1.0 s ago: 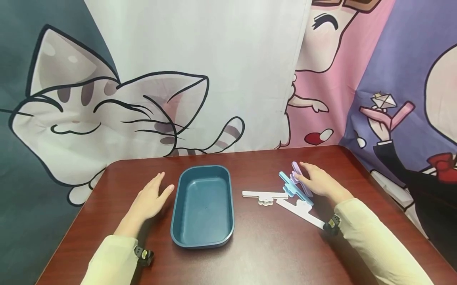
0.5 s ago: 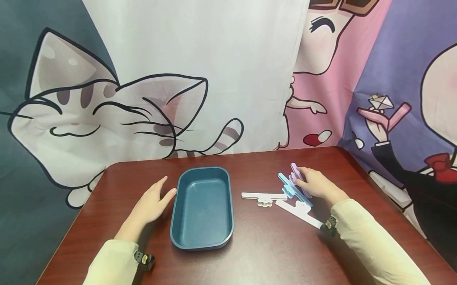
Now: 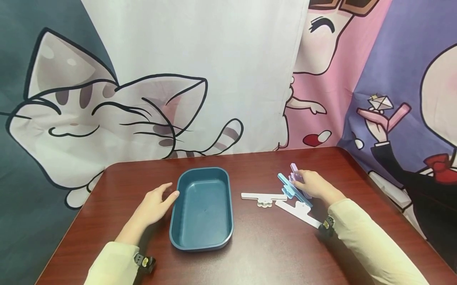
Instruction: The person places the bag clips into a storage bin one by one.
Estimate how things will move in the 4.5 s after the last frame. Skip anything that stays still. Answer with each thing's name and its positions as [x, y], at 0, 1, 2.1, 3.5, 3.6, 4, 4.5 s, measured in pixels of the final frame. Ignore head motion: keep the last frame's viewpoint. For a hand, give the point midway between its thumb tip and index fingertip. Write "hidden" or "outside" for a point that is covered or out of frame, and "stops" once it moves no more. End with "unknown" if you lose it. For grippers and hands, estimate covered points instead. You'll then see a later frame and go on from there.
left hand: [173, 188] [175, 194] [175, 196] [175, 197] [175, 197] stops
right hand: [296, 179] [293, 180] [299, 174] [304, 173] stops

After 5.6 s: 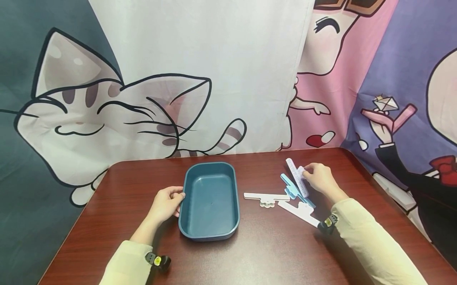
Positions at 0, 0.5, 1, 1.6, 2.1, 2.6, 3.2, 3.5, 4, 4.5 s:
lavender bag clip: [298, 177] [294, 177] [288, 178] [283, 178] [279, 178] [276, 178] [272, 179] [269, 180] [265, 181] [261, 182]
right hand: [306, 171] [303, 171] [296, 172] [291, 172] [288, 173] [284, 173] [279, 174] [276, 174] [273, 175] [268, 176]

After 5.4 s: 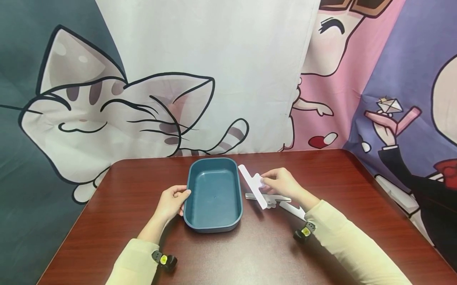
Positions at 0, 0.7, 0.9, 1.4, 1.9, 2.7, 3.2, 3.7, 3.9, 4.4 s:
lavender bag clip: [253, 186] [245, 187] [243, 188] [236, 187] [229, 188] [220, 191] [215, 195] [212, 198] [210, 200] [207, 201]
right hand: [260, 180] [252, 182] [249, 182] [242, 181] [235, 183] [226, 186] [221, 189] [218, 192] [217, 194] [215, 198]

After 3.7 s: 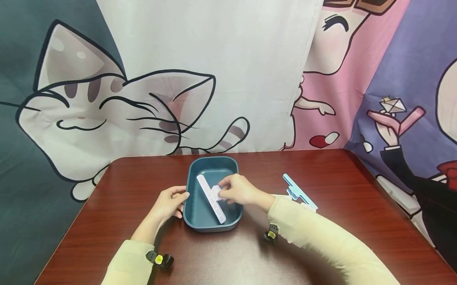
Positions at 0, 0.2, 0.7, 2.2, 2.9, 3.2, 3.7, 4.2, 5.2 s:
lavender bag clip: [212, 198] [211, 200] [207, 201] [207, 205] [208, 205] [205, 205] stops
right hand: [218, 192] [217, 194] [215, 197] [212, 199] [212, 201] [211, 206] [211, 210] [208, 210] [204, 206]

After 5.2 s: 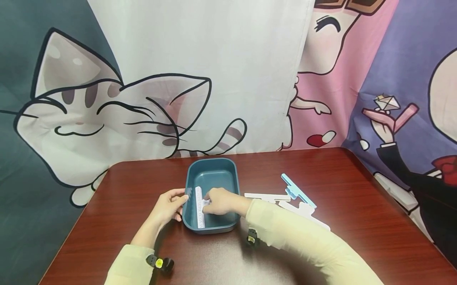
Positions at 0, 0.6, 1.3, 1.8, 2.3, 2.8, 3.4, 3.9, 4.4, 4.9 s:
right hand: [203, 207] [201, 205] [205, 200] [208, 200] [212, 199] [216, 199] [225, 198] [231, 197] [238, 195] [244, 197]

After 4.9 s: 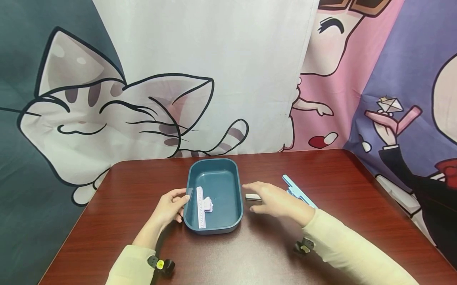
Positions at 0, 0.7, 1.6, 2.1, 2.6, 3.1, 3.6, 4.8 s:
right hand: [246, 198] [254, 202] [260, 204] [262, 205] [263, 205] [264, 207] [264, 206] [263, 196]

